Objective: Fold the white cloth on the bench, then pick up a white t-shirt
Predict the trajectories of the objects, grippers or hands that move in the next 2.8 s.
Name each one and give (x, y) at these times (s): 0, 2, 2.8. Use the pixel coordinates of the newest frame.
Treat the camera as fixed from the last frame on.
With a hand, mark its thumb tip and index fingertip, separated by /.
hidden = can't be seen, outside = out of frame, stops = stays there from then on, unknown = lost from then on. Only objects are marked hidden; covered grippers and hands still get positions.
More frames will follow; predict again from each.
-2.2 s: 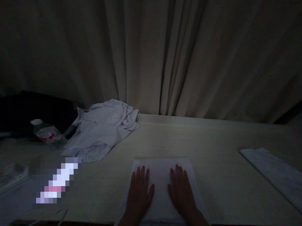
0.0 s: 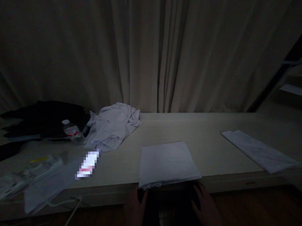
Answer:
right hand: (194, 200)/(195, 186) (189, 177)/(184, 167) (183, 167)/(176, 163)

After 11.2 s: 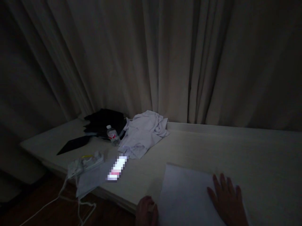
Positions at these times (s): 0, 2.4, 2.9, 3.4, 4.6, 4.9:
folded white cloth: (196, 200) (183, 210) (177, 195) (175, 188) (183, 196) (183, 198)
left hand: (158, 203)/(159, 198) (159, 204)/(161, 203) (155, 194)/(154, 195) unknown
right hand: (211, 192)/(215, 178) outside (224, 220)/(223, 225) (214, 186)/(216, 189) (230, 218)/(231, 218) (230, 219)/(229, 219)

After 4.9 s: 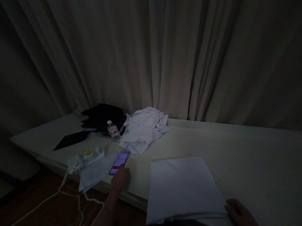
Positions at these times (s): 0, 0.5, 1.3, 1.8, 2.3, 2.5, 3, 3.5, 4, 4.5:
folded white cloth: (183, 190) (183, 190) (180, 189) (180, 192) (182, 191) (182, 191) (182, 191) (183, 189) (186, 195) (188, 187)
left hand: (128, 169)/(125, 167) (136, 180)/(137, 183) (153, 212)/(151, 215) unknown
right hand: (226, 205)/(225, 205) (226, 203)/(225, 203) (231, 214)/(230, 215) (186, 201)/(186, 186) (184, 203)/(187, 186) (184, 204)/(187, 187) (184, 174)/(187, 163) (186, 177)/(189, 165) (195, 176)/(198, 165) (198, 172)/(201, 162)

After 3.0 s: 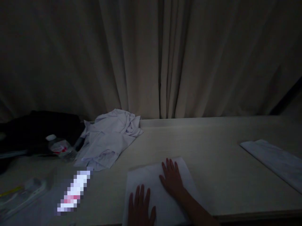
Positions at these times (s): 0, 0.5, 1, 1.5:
folded white cloth: (159, 195) (160, 193) (163, 198) (164, 189)
left hand: (150, 205)/(150, 189) (151, 181)/(148, 169) (154, 182)/(149, 168) (157, 176)/(152, 163)
right hand: (159, 177)/(162, 164) (161, 178)/(164, 164) (170, 175)/(172, 163) (172, 170)/(174, 159)

